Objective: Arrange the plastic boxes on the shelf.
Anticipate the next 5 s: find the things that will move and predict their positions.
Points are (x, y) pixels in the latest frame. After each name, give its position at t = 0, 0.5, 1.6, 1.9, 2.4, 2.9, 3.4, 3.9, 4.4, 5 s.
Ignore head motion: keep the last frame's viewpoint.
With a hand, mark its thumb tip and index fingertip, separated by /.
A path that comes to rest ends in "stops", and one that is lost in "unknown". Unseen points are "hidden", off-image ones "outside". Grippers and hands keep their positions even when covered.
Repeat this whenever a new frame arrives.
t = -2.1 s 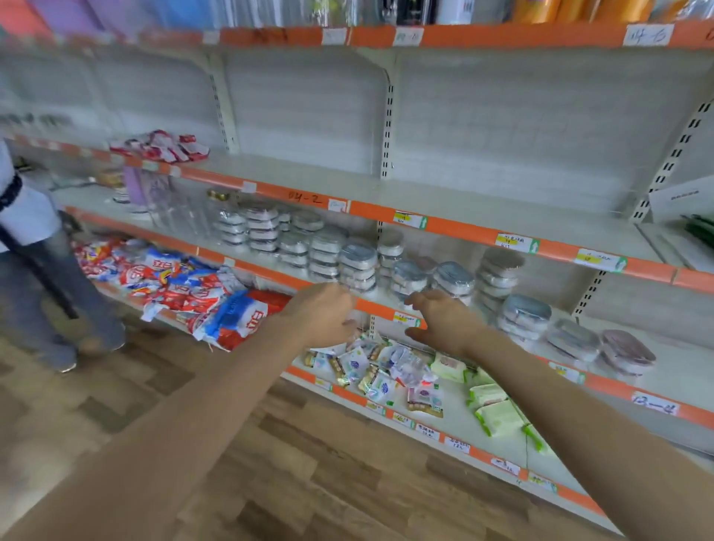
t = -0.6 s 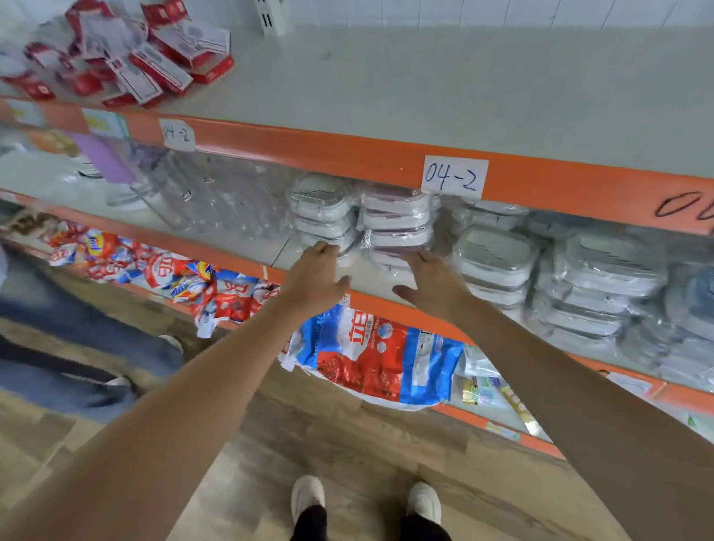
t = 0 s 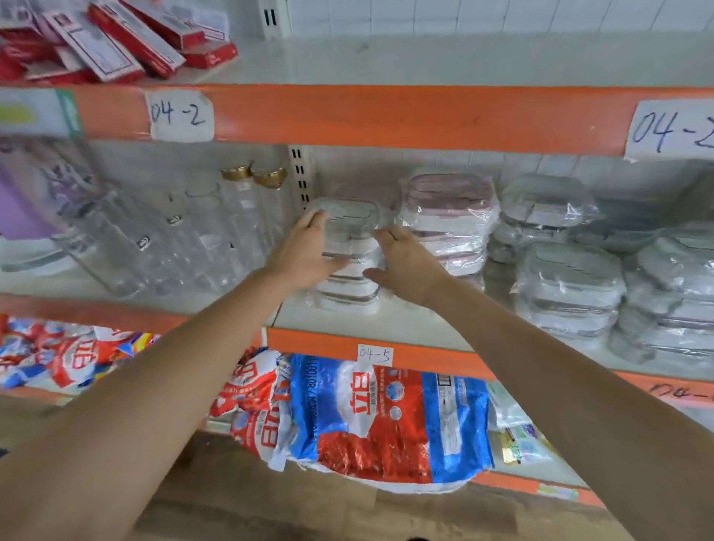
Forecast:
green-lidded plastic box: (348, 226) (350, 224) (290, 289) (280, 299) (254, 385) outside hidden outside (379, 8) (364, 10)
green-lidded plastic box: (353, 262) (353, 262) (329, 244) (329, 246) (315, 297) (447, 375) hidden outside outside outside
left hand: (350, 257)/(326, 202) (344, 242)/(342, 190) (295, 335)/(279, 247) (287, 340)/(271, 259) (258, 447)/(241, 331) outside/(198, 392) unknown
right hand: (365, 270)/(371, 225) (367, 274)/(380, 227) (326, 256)/(342, 215) (318, 266)/(341, 219) (306, 325)/(334, 265) (411, 463)/(505, 304) unknown

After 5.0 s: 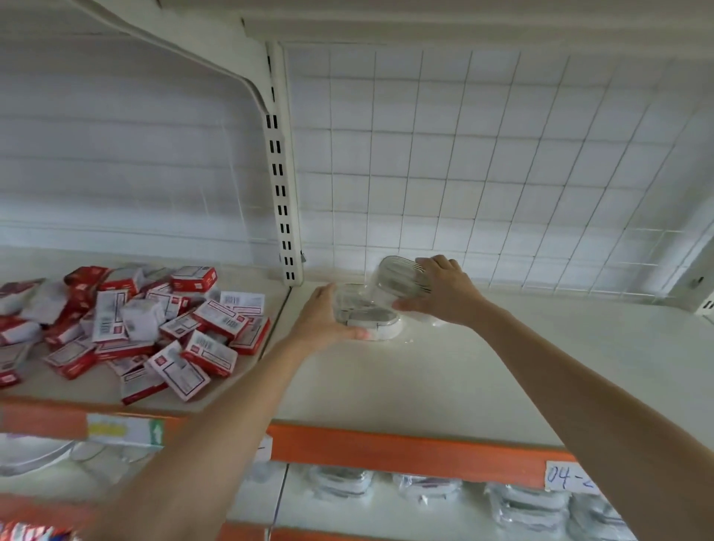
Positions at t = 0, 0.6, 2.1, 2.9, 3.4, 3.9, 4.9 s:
green-lidded plastic box: (366, 312) (363, 317) (358, 318) (354, 318) (350, 313) stops
green-lidded plastic box: (402, 282) (356, 282) (347, 283) stops
left hand: (369, 336)/(339, 285) (347, 319)/(336, 287) (336, 316)/(328, 293) (333, 316)/(325, 291) (324, 319)/(320, 310) (327, 372)/(314, 355) outside
right hand: (390, 304)/(413, 259) (349, 298)/(363, 252) (346, 307)/(358, 250) (363, 299)/(368, 256) (365, 301)/(375, 253) (400, 357)/(401, 320) outside

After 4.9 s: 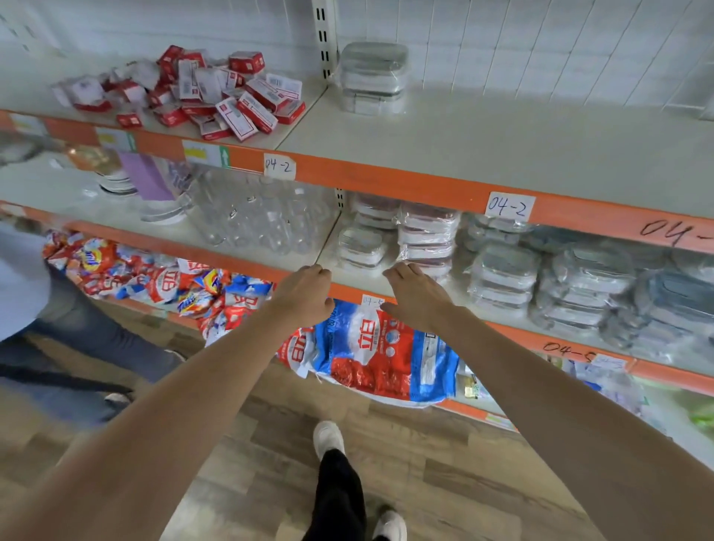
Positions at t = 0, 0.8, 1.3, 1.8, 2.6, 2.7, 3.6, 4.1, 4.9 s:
green-lidded plastic box: (363, 243) (363, 243) (344, 240) (370, 299) (412, 297) (411, 298) (433, 307) (461, 223) (437, 81)
green-lidded plastic box: (360, 263) (360, 263) (360, 263) (360, 263) (371, 259) (370, 267) (379, 281) (383, 198) (346, 93)
left hand: (330, 292)/(325, 275) (316, 273)/(309, 258) (312, 267)/(307, 255) (333, 291)/(326, 279) (365, 281)/(369, 239) (365, 286)/(367, 247) (371, 311)/(368, 253) (385, 234)/(368, 159) (347, 121)/(338, 55)
right hand: (381, 302)/(385, 267) (344, 260)/(357, 230) (341, 258)/(356, 222) (368, 316)/(385, 274) (404, 313)/(426, 277) (404, 315)/(425, 279) (422, 339)/(449, 277) (450, 255)/(474, 181) (427, 114)/(455, 54)

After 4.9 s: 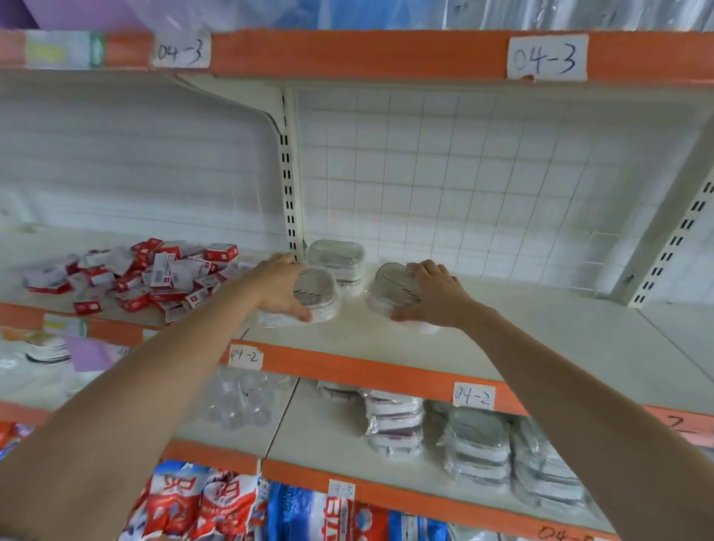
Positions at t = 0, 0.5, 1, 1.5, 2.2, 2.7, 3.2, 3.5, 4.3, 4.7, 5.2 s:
green-lidded plastic box: (395, 290) (337, 234) (326, 241) (340, 245) (333, 250) stops
green-lidded plastic box: (316, 293) (278, 258) (268, 243) (315, 223) (347, 227) (345, 221) (332, 221) stops
pink-lidded plastic box: (393, 378) (393, 378) (393, 378) (393, 378) (393, 378) (393, 378) (393, 378) (393, 378) (390, 379) (390, 369) (440, 390)
left hand: (317, 318)/(308, 261) (275, 276)/(274, 233) (266, 258)/(260, 213) (310, 238)/(305, 191) (340, 238)/(344, 204) (343, 239)/(354, 197) (355, 360)/(352, 345) (357, 475)/(356, 447) (372, 427)/(360, 396) (377, 414)/(368, 386) (398, 414)/(381, 361)
right hand: (389, 313)/(405, 264) (330, 251)/(346, 215) (319, 255)/(330, 221) (337, 255)/(352, 216) (399, 264)/(408, 237) (398, 283)/(409, 259) (404, 389)/(411, 354) (415, 504)/(420, 441) (387, 408)/(405, 367) (387, 394)/(403, 354) (427, 416)/(459, 384)

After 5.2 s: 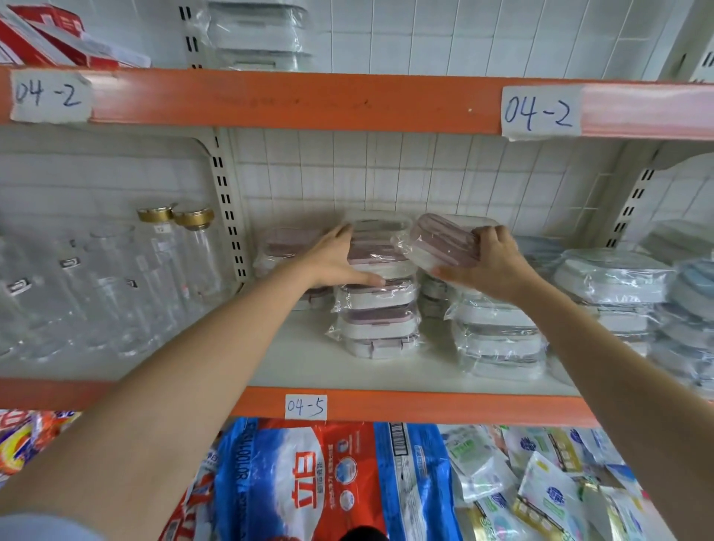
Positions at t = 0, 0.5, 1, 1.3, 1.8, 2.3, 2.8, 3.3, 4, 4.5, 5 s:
pink-lidded plastic box: (442, 244) (442, 257) (462, 353) (575, 250) (551, 29) (486, 30) (488, 31) (441, 45) (442, 25) (375, 48) (374, 57)
pink-lidded plastic box: (377, 257) (344, 251) (311, 375) (343, 264) outside (378, 65) (405, 82) (380, 84) (393, 70) (383, 79) (383, 79)
left hand: (385, 282)/(352, 222) (352, 277)/(311, 228) (319, 433)/(263, 336) (368, 323)/(280, 206) outside (379, 66)/(342, 56) (402, 88)/(376, 47) (377, 93)/(354, 49) (387, 79)/(358, 30) (311, 65)/(304, 70) (303, 57)/(298, 66)
right hand: (430, 270)/(470, 229) (429, 280)/(475, 244) (452, 400)/(510, 331) (588, 292)/(644, 236) outside/(628, 37) (476, 15)/(532, 10) (479, 25)/(522, 10) (435, 37)/(467, 20) (439, 18)/outside (379, 41)/(392, 5) (374, 49)/(394, 8)

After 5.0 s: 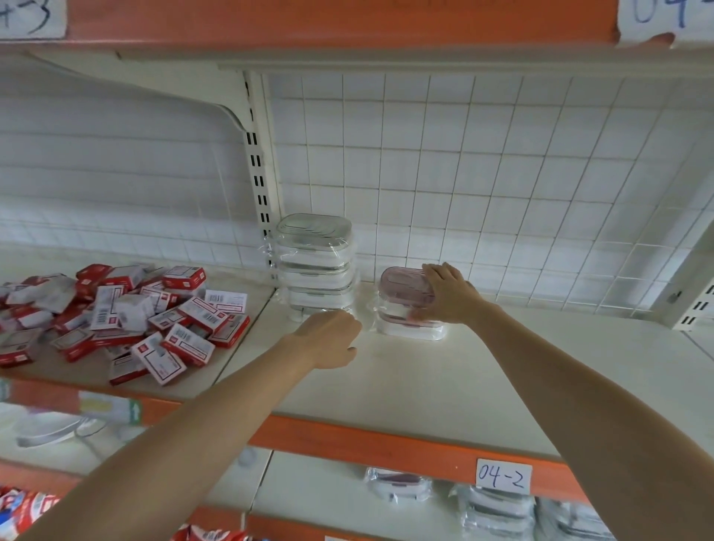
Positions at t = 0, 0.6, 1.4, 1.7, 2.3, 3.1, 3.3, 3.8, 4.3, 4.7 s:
pink-lidded plastic box: (400, 470) (400, 470) (400, 470) (400, 470) (390, 454) (425, 472) (421, 487) outside outside (481, 376)
pink-lidded plastic box: (400, 486) (400, 486) (400, 486) (400, 486) (400, 486) (399, 476) (388, 490) outside outside (334, 399)
left hand: (352, 341)/(348, 327) (390, 361)/(383, 349) outside outside (369, 499)/(363, 448) (403, 497)/(390, 434) (390, 514)/(374, 443) outside outside/(347, 500) (331, 432)/(318, 348)
right hand: (404, 316)/(424, 261) (459, 349)/(467, 316) outside/(473, 539) outside/(438, 529) (385, 481)/(395, 423) (423, 493)/(440, 441) (419, 512)/(440, 456) outside outside (464, 413)/(512, 355)

